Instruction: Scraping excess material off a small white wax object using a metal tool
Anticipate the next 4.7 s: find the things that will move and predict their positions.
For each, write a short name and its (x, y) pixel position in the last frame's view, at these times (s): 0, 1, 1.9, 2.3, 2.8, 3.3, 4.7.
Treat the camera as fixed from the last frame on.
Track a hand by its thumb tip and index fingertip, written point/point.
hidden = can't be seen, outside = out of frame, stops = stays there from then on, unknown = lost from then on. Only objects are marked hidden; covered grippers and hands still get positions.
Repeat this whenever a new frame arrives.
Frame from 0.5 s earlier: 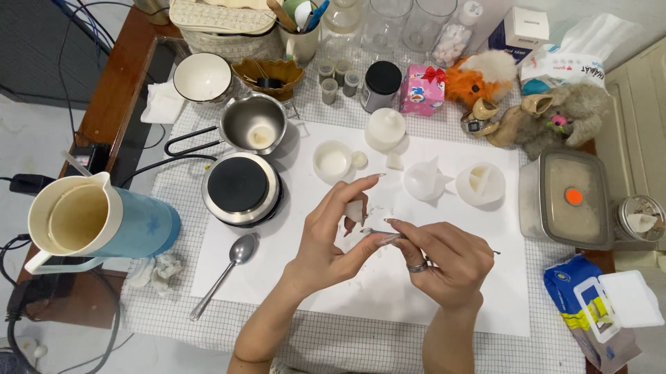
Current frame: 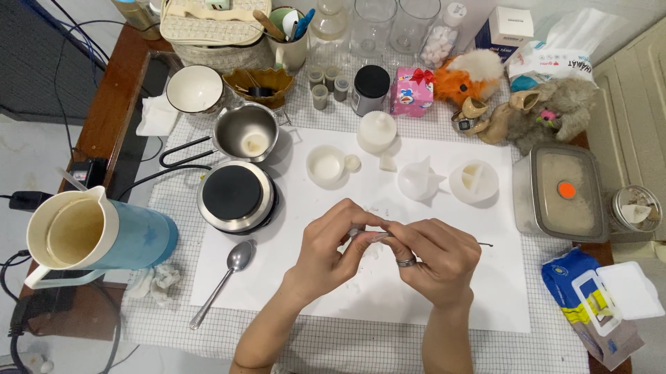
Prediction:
small white wax piece: (353, 232) (348, 224) (342, 219) (352, 227) (348, 228) (341, 217) (339, 228)
left hand: (375, 229)/(381, 224) (375, 230)/(376, 208) (384, 239)/(368, 195) (374, 233)/(378, 191) (372, 223)/(380, 216) (377, 229)/(366, 196) (385, 243)/(379, 214)
right hand: (383, 232)/(388, 227) (383, 226)/(381, 229) (380, 223)/(382, 220) (381, 230)/(380, 232) (375, 223)/(377, 226) (390, 220)/(384, 217) (394, 226)/(399, 222)

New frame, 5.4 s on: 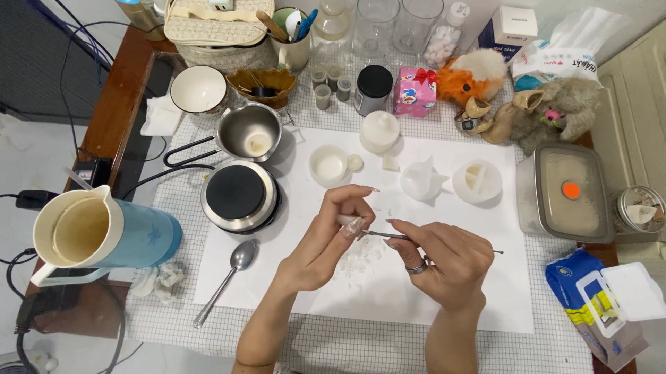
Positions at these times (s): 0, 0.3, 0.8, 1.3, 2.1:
small white wax piece: (350, 223) (332, 204) (358, 231) (350, 233) (345, 249)
thin metal scraping tool: (398, 237) (394, 238) (391, 241) (390, 247) (382, 247)
left hand: (353, 222)/(369, 194) (333, 207)/(338, 197) (354, 248)/(381, 219) (370, 260)/(364, 224) (379, 250)/(373, 250)
right hand: (392, 238)/(394, 224) (396, 236)/(393, 226) (393, 239)/(392, 229) (392, 248)/(389, 237) (382, 246)/(381, 243)

